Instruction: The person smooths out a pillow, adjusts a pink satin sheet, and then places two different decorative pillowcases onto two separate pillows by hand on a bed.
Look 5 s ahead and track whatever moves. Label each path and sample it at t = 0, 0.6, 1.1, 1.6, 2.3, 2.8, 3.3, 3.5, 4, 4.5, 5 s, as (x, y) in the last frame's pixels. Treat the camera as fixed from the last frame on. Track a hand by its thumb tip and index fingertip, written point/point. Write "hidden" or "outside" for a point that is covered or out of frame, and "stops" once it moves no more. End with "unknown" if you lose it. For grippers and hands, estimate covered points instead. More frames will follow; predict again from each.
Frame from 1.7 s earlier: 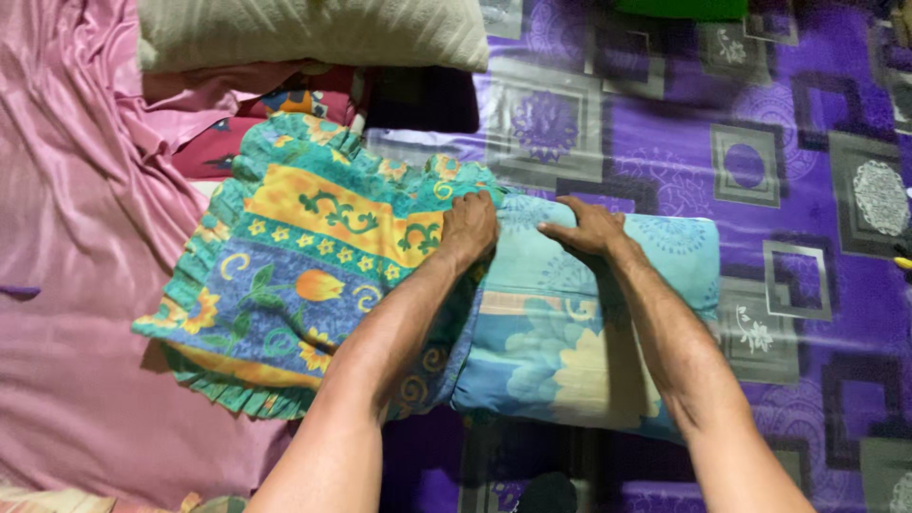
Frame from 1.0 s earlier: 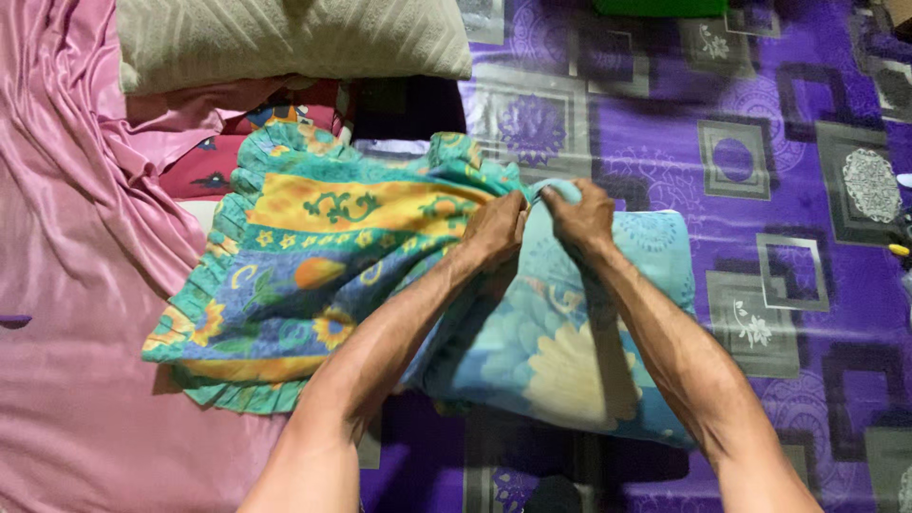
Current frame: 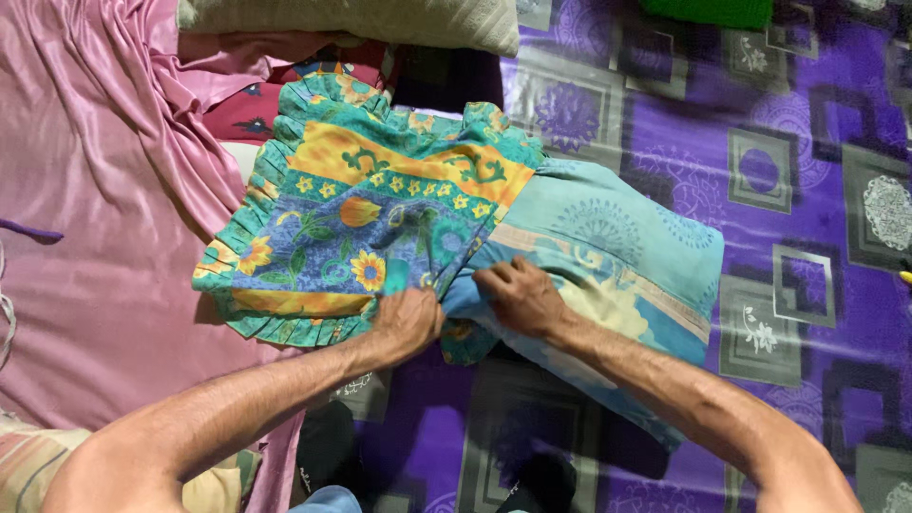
green ruffled floral pillowcase: (368, 217) (367, 220) (368, 220) (362, 215) (366, 220) (363, 226) (360, 225) (361, 244) (409, 122) (443, 186) (437, 231)
light blue floral pillow: (581, 288) (596, 284) (587, 291) (586, 287) (585, 300) (585, 302) (577, 304) (575, 303) (637, 168) (652, 217) (603, 255)
left hand: (438, 309)/(423, 312) (495, 291)/(485, 291) (454, 330)/(444, 322) (478, 293)/(472, 237) (502, 234)/(506, 202) (523, 194)/(520, 153) (493, 197)/(478, 136) (465, 215)/(449, 184) (530, 78)/(525, 24) (478, 244)/(498, 217) (473, 334)/(462, 301)
right hand: (494, 299)/(476, 278) (483, 290)/(480, 273) (474, 313)/(475, 294) (486, 288)/(484, 226) (560, 190)/(565, 173) (558, 205)/(581, 173) (552, 207)/(574, 200) (549, 212)/(566, 207) (654, 117)/(685, 95) (606, 277)/(599, 245) (549, 292)/(556, 289)

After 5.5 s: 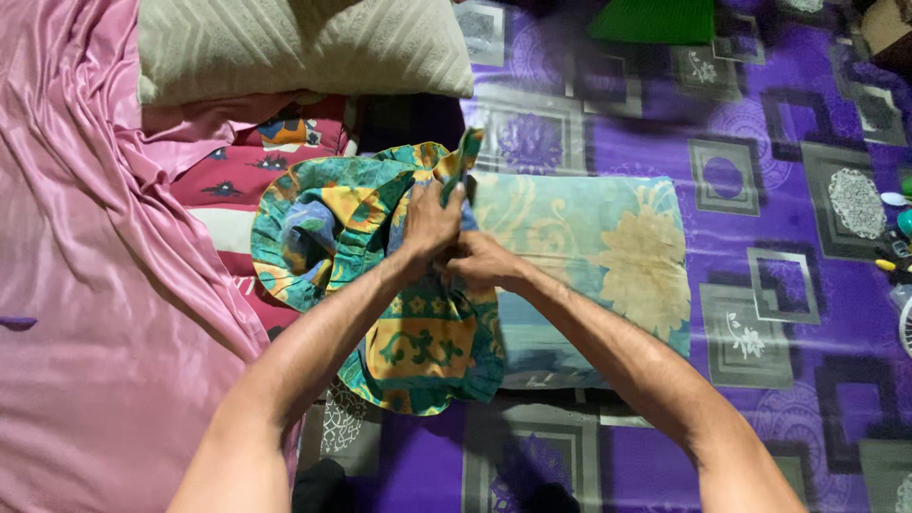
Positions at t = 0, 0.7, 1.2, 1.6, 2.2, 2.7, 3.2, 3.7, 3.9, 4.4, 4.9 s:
green ruffled floral pillowcase: (388, 271) (381, 282) (389, 289) (413, 244) (419, 246) (433, 245) (471, 284) (478, 286) (474, 289) stops
light blue floral pillow: (559, 278) (557, 293) (548, 357) (546, 344) (558, 333) (572, 326) (628, 307) (642, 291) stops
left hand: (465, 183)/(446, 188) (438, 226)/(421, 207) (493, 244)/(493, 228) (512, 260)/(484, 236) (443, 350)/(432, 351) (489, 337)/(478, 336) (530, 356)/(520, 345) (387, 320)/(410, 303) (379, 329)/(379, 322) (396, 320)/(376, 315) (463, 211)/(458, 205)
right hand: (444, 267)/(427, 257) (515, 230)/(521, 197) (502, 256)/(501, 230) (544, 206)/(548, 195) (501, 281)/(517, 307) (536, 267)/(527, 273) (577, 291)/(584, 313) (574, 260)/(611, 239) (578, 258)/(609, 238) (585, 229)/(618, 186) (537, 182)/(546, 184)

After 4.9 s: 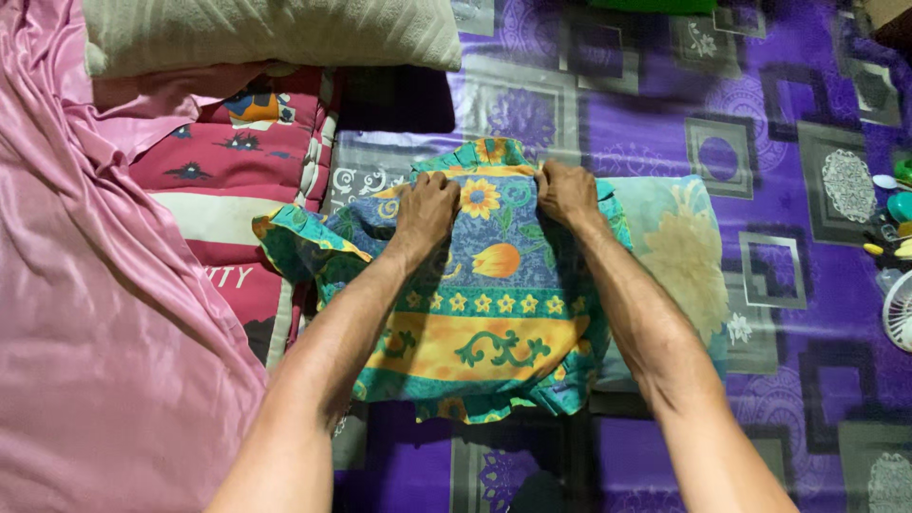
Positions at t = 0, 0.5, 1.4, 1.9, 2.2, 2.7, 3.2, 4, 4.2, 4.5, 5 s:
green ruffled floral pillowcase: (463, 278) (462, 280) (469, 279) (462, 212) (459, 200) (467, 213) (462, 209) (464, 208) (470, 217) stops
light blue floral pillow: (638, 282) (635, 273) (642, 285) (619, 257) (617, 259) (629, 265) (627, 254) (627, 253) (638, 254) (641, 251) (645, 250)
left hand: (458, 201)/(453, 195) (510, 193)/(511, 189) (452, 281)/(427, 283) (430, 188)/(412, 186) (420, 214)/(401, 203) (415, 297)/(411, 282) (447, 320)/(452, 308) (440, 312)/(439, 305) (444, 328)/(449, 308) (458, 323)/(456, 312) (457, 325)/(455, 312)
right hand: (536, 172)/(546, 174) (554, 163)/(555, 175) (519, 311)/(539, 266) (492, 241)/(519, 200) (494, 320)/(477, 290) (501, 317)/(501, 310) (495, 310)/(499, 304) (502, 261)/(514, 271) (536, 277)/(542, 296) (526, 239)/(554, 244) (555, 194)/(569, 197)

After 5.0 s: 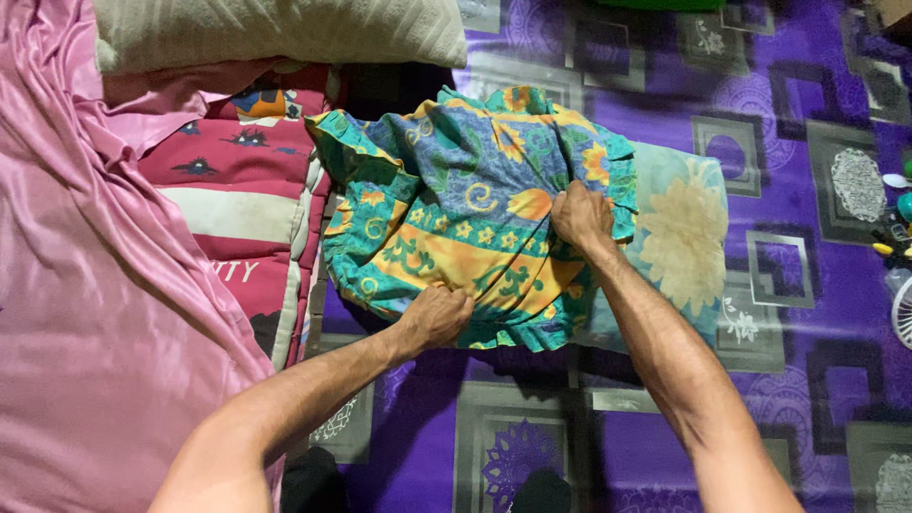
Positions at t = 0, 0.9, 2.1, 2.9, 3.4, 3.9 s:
green ruffled floral pillowcase: (475, 217) (481, 209) (471, 239) (469, 248) stops
left hand: (460, 323)/(458, 310) (407, 304)/(418, 263) (504, 271)/(507, 226) (491, 241)/(485, 174) (488, 241)/(482, 169) (484, 240)/(480, 168)
right hand: (558, 192)/(572, 196) (526, 303)/(536, 334) (615, 237)/(623, 229) (501, 238)/(535, 163) (506, 233)/(535, 162) (507, 237)/(530, 168)

